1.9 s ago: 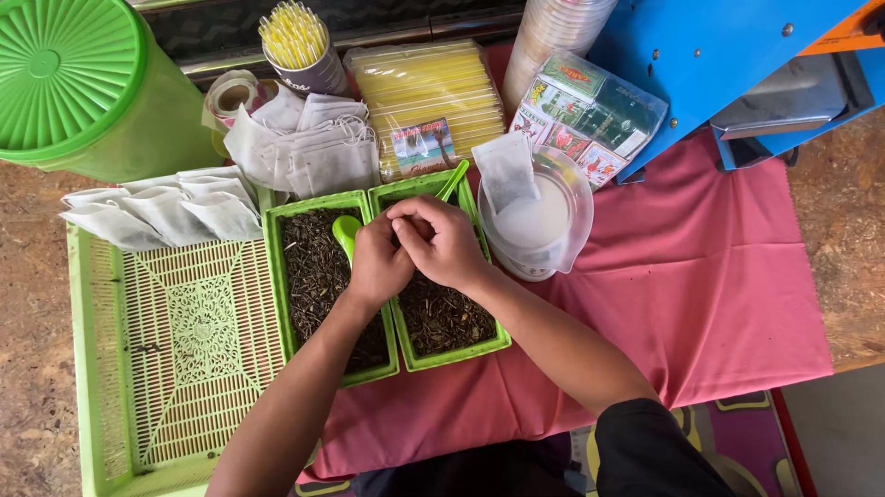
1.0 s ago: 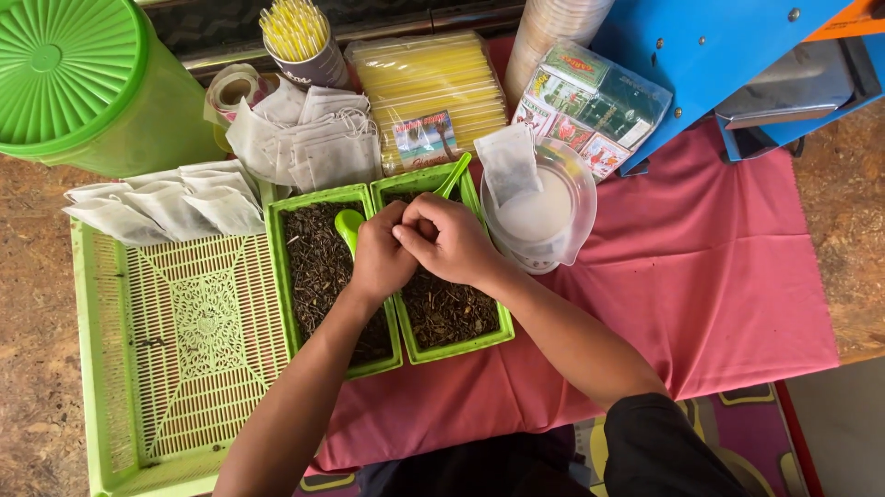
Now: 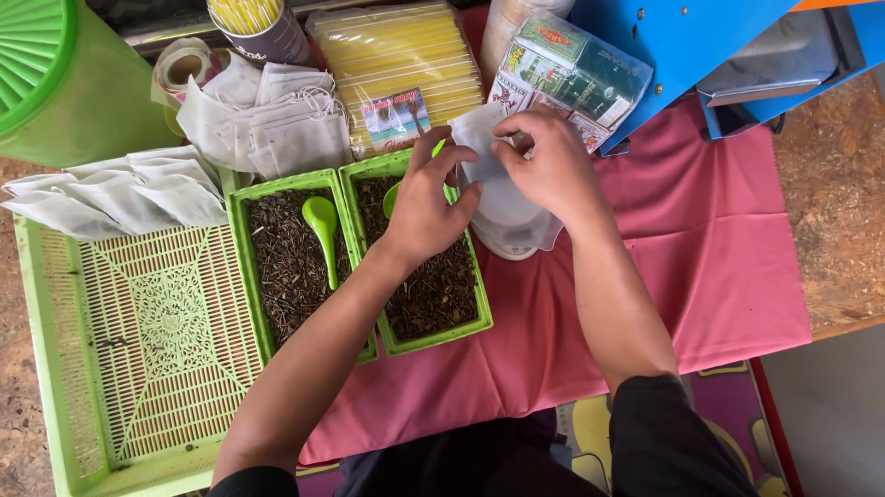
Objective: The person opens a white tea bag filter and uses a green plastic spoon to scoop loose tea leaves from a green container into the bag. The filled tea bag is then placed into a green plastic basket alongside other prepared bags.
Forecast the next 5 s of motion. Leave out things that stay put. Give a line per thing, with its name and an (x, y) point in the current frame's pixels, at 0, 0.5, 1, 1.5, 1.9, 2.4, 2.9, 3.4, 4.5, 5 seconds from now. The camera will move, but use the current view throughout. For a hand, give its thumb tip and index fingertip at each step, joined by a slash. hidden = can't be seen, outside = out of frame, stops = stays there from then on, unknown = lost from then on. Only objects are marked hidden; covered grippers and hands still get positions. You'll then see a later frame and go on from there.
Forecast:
white filled tea bag: (480, 138) (481, 140) (481, 137) (483, 135) (500, 157) (400, 197) (290, 227) (277, 205) (242, 202) (253, 206)
left hand: (475, 189)/(471, 161) (474, 188)/(471, 157) (480, 185)/(471, 145) (483, 176)/(469, 135) (497, 200)/(500, 148) (403, 212)/(406, 156) (359, 228)/(356, 229) (351, 220)/(351, 232) (332, 202)/(327, 211) (341, 212)/(330, 220)
right hand: (497, 144)/(496, 133) (492, 152)/(491, 139) (488, 155)/(487, 141) (488, 154)/(487, 140) (513, 148)/(536, 127) (442, 175)/(449, 160) (346, 198)/(319, 133) (365, 184)/(339, 139) (351, 202)/(321, 131) (338, 212)/(309, 168)

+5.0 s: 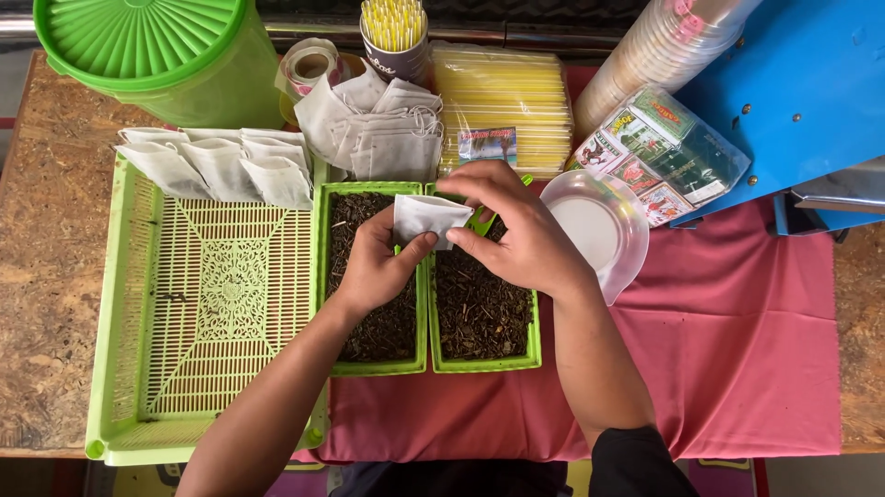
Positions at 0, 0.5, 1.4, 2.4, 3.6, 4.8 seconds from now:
white filled tea bag: (429, 220) (433, 224) (447, 228) (445, 236) (428, 213) (438, 219)
left hand: (436, 229)/(424, 234) (434, 239)/(424, 238) (439, 255)/(437, 226) (442, 256)/(439, 223) (418, 230)/(415, 225) (428, 235)/(422, 233)
right hand: (447, 232)/(436, 187) (456, 241)/(448, 217) (471, 238)/(480, 239) (468, 235)/(449, 238) (501, 238)/(492, 211) (490, 250)/(485, 146)

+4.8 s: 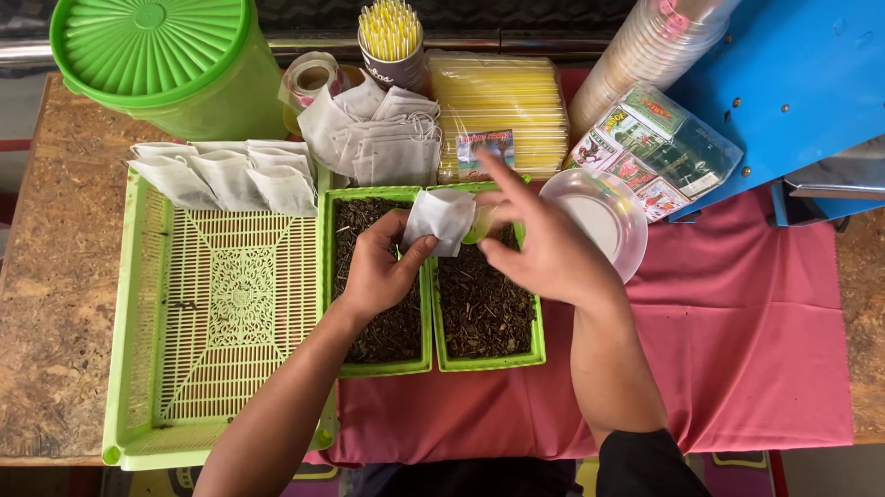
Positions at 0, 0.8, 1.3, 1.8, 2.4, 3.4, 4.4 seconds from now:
white filled tea bag: (438, 221) (438, 219) (340, 201) (248, 212) (229, 218) (210, 197) (227, 194)
left hand: (429, 236)/(423, 235) (428, 237)/(426, 228) (330, 223)/(326, 205) (254, 228)/(252, 223) (226, 232)/(223, 221) (264, 233)/(260, 224) (238, 227)/(237, 216)
right hand: (488, 247)/(480, 147) (460, 218)/(455, 215) (353, 204)/(351, 206) (258, 214)/(262, 210) (241, 223)/(243, 220) (230, 192)/(213, 171) (232, 231)/(232, 203)

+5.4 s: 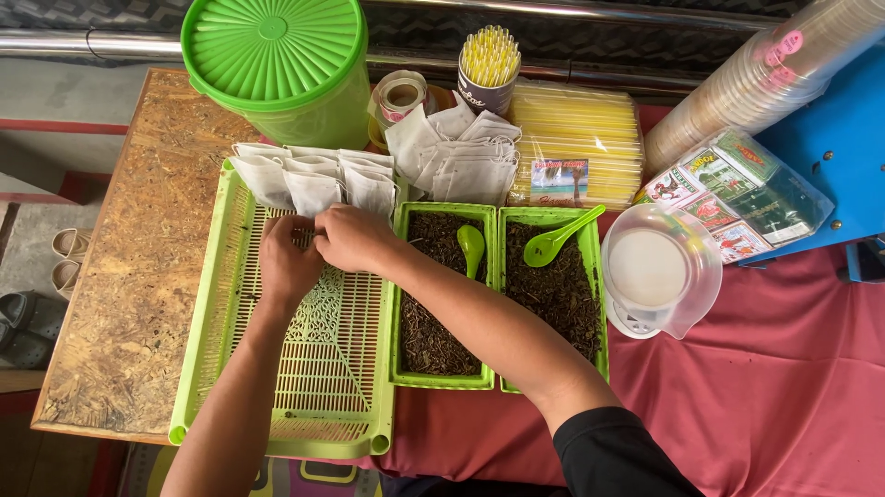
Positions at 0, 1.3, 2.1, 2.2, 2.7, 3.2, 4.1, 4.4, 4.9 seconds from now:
white filled tea bag: (312, 192) (313, 194) (315, 193) (314, 191) (314, 192) (312, 192) (329, 200) stops
left hand: (318, 239)/(311, 228) (320, 247)/(312, 226) (324, 245)/(307, 202) (325, 246)/(308, 202) (325, 247)/(317, 230) (326, 237)/(309, 227) (457, 236)/(457, 238) (486, 221)/(474, 202) (466, 216)/(460, 188)
right hand: (319, 238)/(324, 245) (321, 243)/(320, 231) (316, 244)/(320, 220) (315, 246)/(318, 224) (315, 244)/(321, 223) (313, 236)/(317, 219) (462, 218)/(454, 205) (487, 213)/(487, 201) (475, 213)/(477, 199)

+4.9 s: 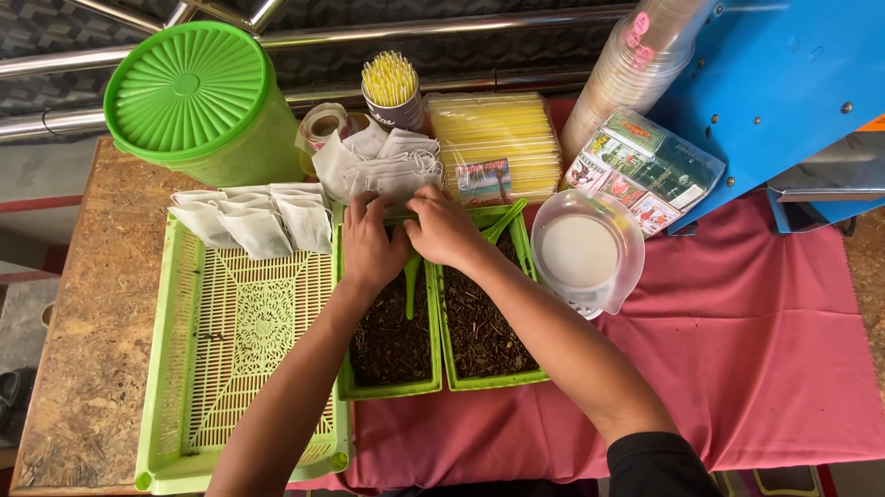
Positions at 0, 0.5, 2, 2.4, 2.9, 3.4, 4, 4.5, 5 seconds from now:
white empty tea bag filter: (393, 184) (394, 192) (427, 252) (412, 248) (425, 242) (434, 250) (430, 269) (430, 275) (433, 279)
left hand: (401, 229)/(391, 203) (395, 243)/(392, 206) (414, 248)/(415, 252) (403, 243)/(407, 247) (403, 245)/(379, 245) (443, 276)/(433, 248) (429, 260)/(425, 261) (435, 264)/(427, 264) (442, 266)/(432, 268)
right hand: (405, 224)/(408, 211) (427, 222)/(432, 197) (449, 251)/(454, 242) (438, 263)/(435, 221) (447, 247)/(442, 250) (439, 250)/(431, 256) (452, 250)/(443, 240) (445, 261)/(437, 251) (447, 263)/(442, 258)

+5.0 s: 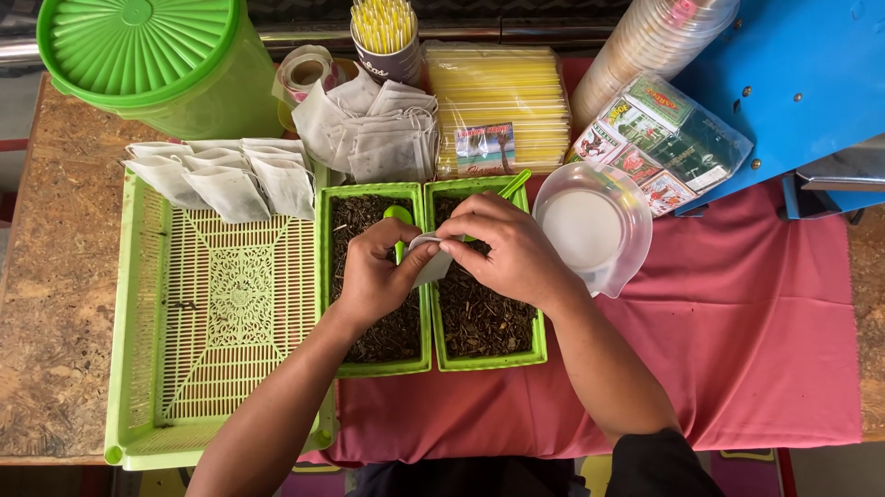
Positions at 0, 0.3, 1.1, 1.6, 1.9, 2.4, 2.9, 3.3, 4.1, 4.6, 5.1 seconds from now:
white empty tea bag filter: (429, 260) (430, 263) (421, 239) (429, 254) (435, 254) (435, 248) (425, 258) (431, 261) (429, 256) (429, 259) (415, 260)
left hand: (437, 243)/(426, 245) (440, 249)/(425, 249) (406, 230)/(414, 226) (415, 235)/(415, 236) (420, 237)/(419, 234) (420, 238)/(423, 242) (409, 238)/(415, 240) (424, 246)/(426, 248) (416, 242)/(419, 247) (415, 239)/(418, 238) (414, 249)/(412, 229)
right hand: (444, 241)/(438, 237) (448, 249)/(449, 247) (447, 248)/(431, 215) (434, 247)/(430, 233) (437, 243)/(434, 234) (437, 246)/(433, 245) (435, 253)/(425, 240) (428, 255)/(428, 243) (439, 263)/(441, 265) (437, 277)/(418, 251) (430, 270)/(413, 254)

